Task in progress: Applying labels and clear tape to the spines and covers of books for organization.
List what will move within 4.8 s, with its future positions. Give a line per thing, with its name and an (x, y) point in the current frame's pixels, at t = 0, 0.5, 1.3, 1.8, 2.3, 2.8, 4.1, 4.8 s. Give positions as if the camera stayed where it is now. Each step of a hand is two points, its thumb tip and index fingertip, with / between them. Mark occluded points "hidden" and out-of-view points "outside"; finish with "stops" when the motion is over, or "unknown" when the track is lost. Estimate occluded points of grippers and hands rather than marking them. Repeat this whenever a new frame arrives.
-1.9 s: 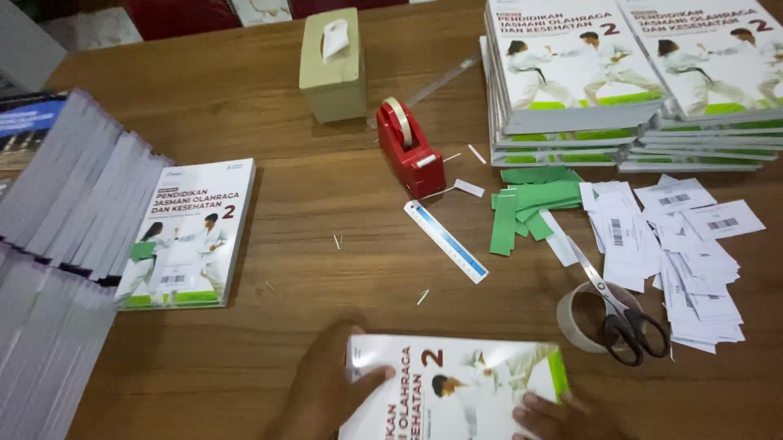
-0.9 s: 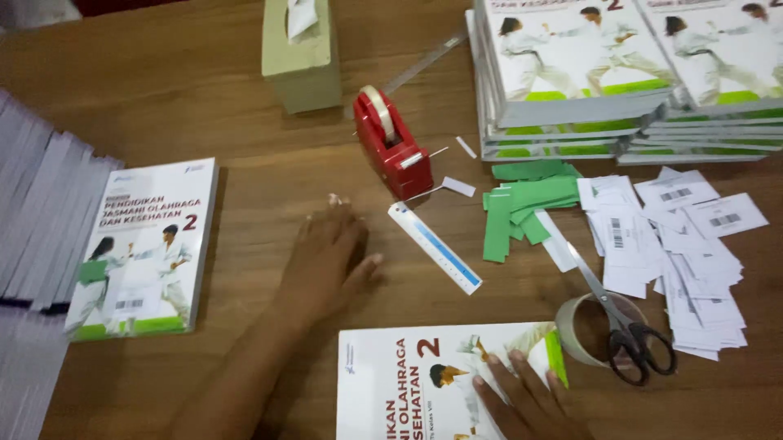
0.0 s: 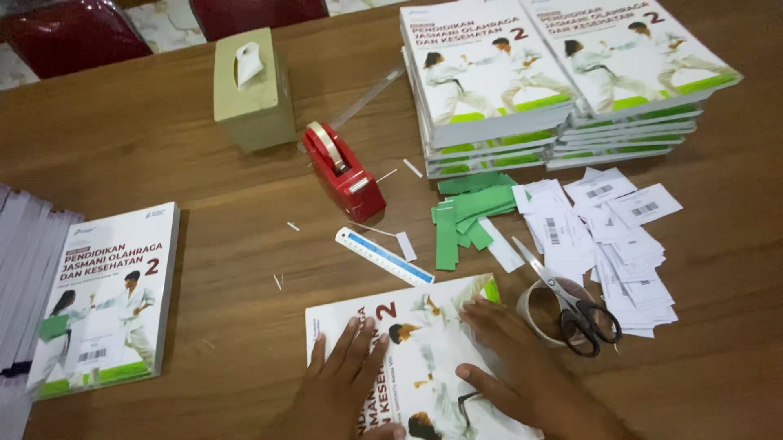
green paper strip: (447, 235) (447, 235) (448, 238) (454, 230) (456, 241) (432, 247) (351, 210) (356, 211)
black-handled scissors: (566, 301) (566, 301) (566, 301) (566, 301) (569, 292) (543, 221) (429, 249) (431, 246)
left hand: (404, 430)/(386, 341) (423, 263)/(423, 246) (445, 241)/(441, 226) (456, 234)/(458, 228) (470, 246)/(467, 219) (440, 256)/(443, 190) (389, 202)/(393, 203) (396, 204)/(399, 201)
right hand: (463, 371)/(463, 316) (459, 283)/(449, 263) (449, 268)/(447, 262) (455, 278)/(454, 268) (586, 324)/(599, 322) (509, 275)/(516, 238) (399, 281)/(396, 254) (404, 275)/(404, 270)

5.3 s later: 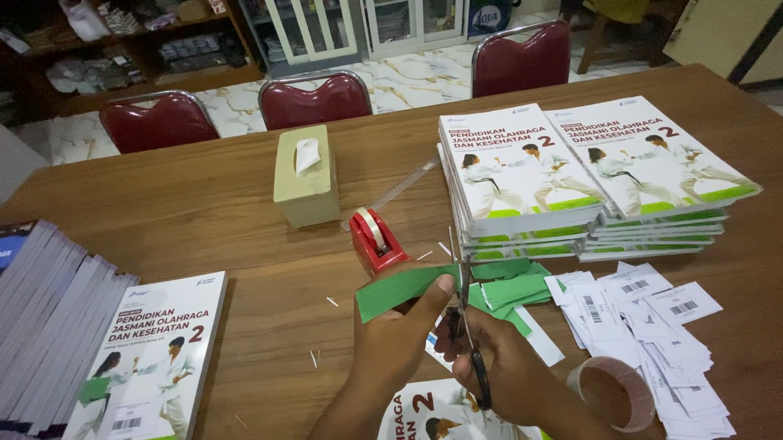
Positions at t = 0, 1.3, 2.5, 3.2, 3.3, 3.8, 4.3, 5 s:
white textbook with karate cover: (447, 422) (447, 422) (447, 422) (447, 422) outside outside outside outside
green paper strip: (406, 288) (399, 289) outside outside outside outside stops
black-handled scissors: (465, 320) (461, 318) (635, 384) (635, 388) (634, 377) (626, 383) stops
small blue and white ruler: (434, 347) (434, 347) (434, 347) (434, 347) (434, 347) (411, 338) (403, 341) outside
left hand: (444, 286)/(445, 282) (441, 285)/(443, 280) outside outside/(473, 439) outside/(443, 406) (399, 352)/(379, 328) (356, 322)/(356, 319) outside/(408, 422)
right hand: (450, 354)/(444, 346) (440, 354)/(452, 359) outside/(656, 424) (636, 421)/(641, 393) (590, 422)/(590, 405) (445, 372)/(438, 363) (448, 374)/(433, 348) (638, 435)/(646, 416)

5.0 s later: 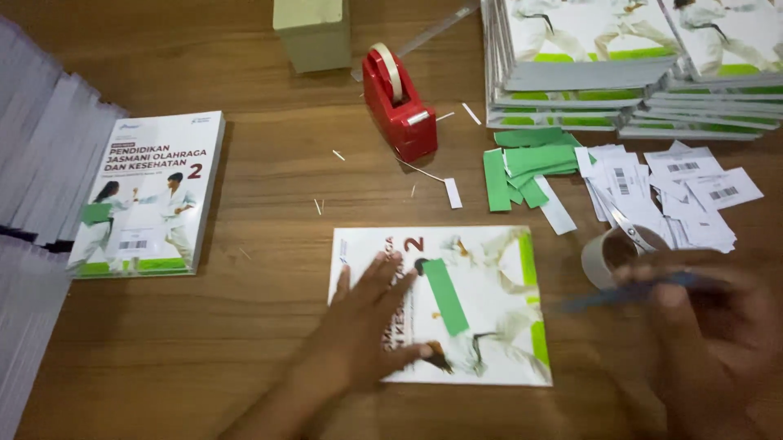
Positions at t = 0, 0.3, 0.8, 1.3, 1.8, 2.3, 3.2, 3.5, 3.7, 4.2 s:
white textbook with karate cover: (438, 303) (413, 265) stops
green paper strip: (445, 297) (445, 297) (433, 272) (447, 312) (456, 318) (458, 316) (445, 310) stops
small blue and white ruler: (630, 293) (595, 345) (528, 335) (530, 338) (506, 334) stops
left hand: (428, 352)/(412, 272) (405, 311)/(391, 239) (429, 291)/(424, 259) (445, 354)/(444, 306) (448, 372)/(442, 310) stops
right hand: (661, 292)/(677, 275) (611, 353)/(633, 341) (541, 365)/(534, 339) (551, 370)/(551, 333) (531, 361)/(527, 329) (530, 362)/(525, 332) stops

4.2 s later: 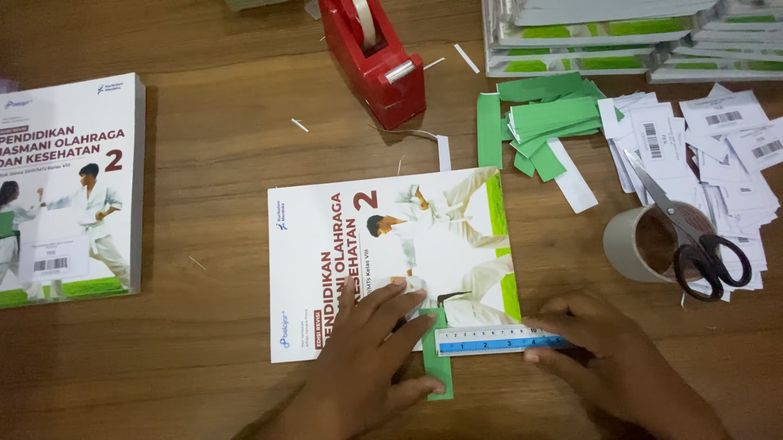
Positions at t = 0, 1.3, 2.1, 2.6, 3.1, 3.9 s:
small blue and white ruler: (503, 340) (471, 274) (463, 279) (460, 281) stops
right hand: (536, 363)/(526, 328) (489, 312)/(473, 271) (476, 361)/(462, 301) (470, 366)/(458, 302) stops

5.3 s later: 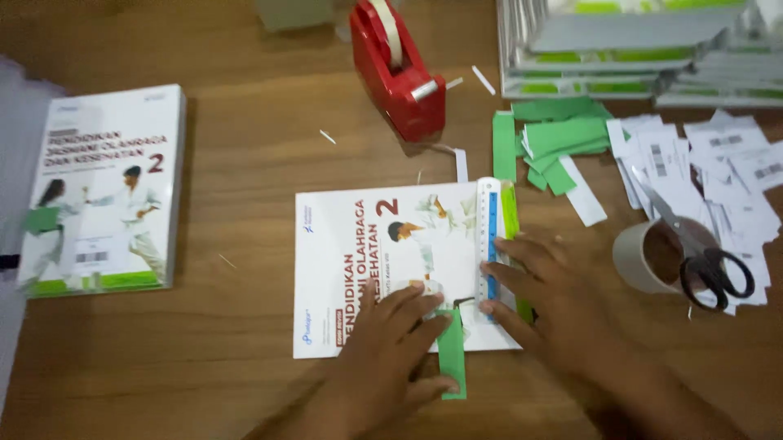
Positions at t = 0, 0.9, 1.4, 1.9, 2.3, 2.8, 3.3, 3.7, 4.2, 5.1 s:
green paper strip: (451, 352) (434, 346) (436, 346) (436, 341) (436, 342) (436, 343) (438, 350) (440, 364) (441, 351) (442, 345)
left hand: (455, 391)/(447, 321) (426, 336)/(431, 327) (430, 338)/(432, 320) (429, 330)/(432, 314) (429, 333)/(434, 314) (428, 331)/(435, 310) (429, 338)/(437, 314) (446, 385)/(441, 313) (446, 369)/(442, 315) (451, 370)/(444, 312)
right hand: (487, 307)/(485, 265) (405, 72)/(410, 88) (425, 89)/(419, 87) (407, 70)/(406, 76) (421, 88)/(414, 80) (423, 98)/(427, 78) (425, 125)/(431, 104) (475, 279)/(468, 270) (488, 350)/(476, 351) (473, 346)/(456, 298)

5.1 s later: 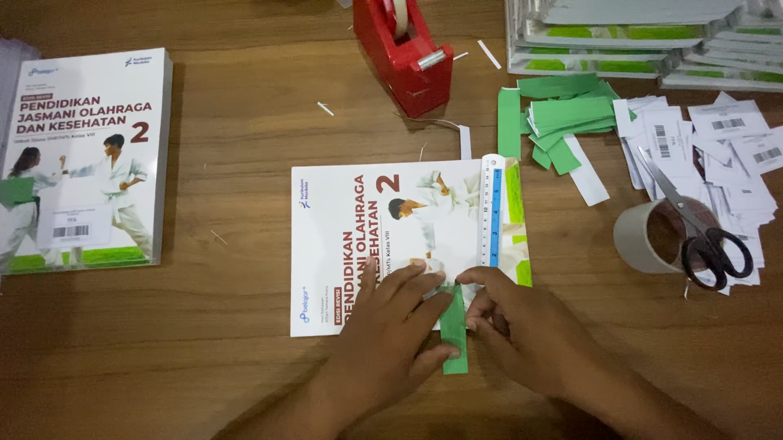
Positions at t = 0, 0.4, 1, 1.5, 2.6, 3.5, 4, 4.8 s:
green paper strip: (454, 329) (453, 331) (453, 330) (455, 334) (477, 354) stops
black-handled scissors: (695, 226) (695, 226) (695, 226) (695, 226) (695, 226) (710, 232) (625, 270) (652, 277)
small blue and white ruler: (491, 222) (491, 222) (491, 222) (491, 222) (480, 172) (478, 157) stops
wide clear tape roll: (663, 236) (663, 236) (663, 236) (663, 236) (663, 236) (662, 235) (585, 256) (512, 239)
left hand: (456, 354)/(450, 297) (455, 354)/(451, 296) (457, 357)/(451, 298) (458, 358)/(452, 300) (423, 323)/(415, 259) (705, 294)/(647, 163) (599, 312)/(571, 159) (511, 297)/(514, 205)
right hand: (477, 331)/(461, 284) (469, 335)/(458, 309) (475, 318)/(472, 290) (469, 320)/(477, 300) (491, 232)/(494, 203) (690, 289)/(751, 239) (615, 314)/(672, 260) (507, 302)/(529, 254)

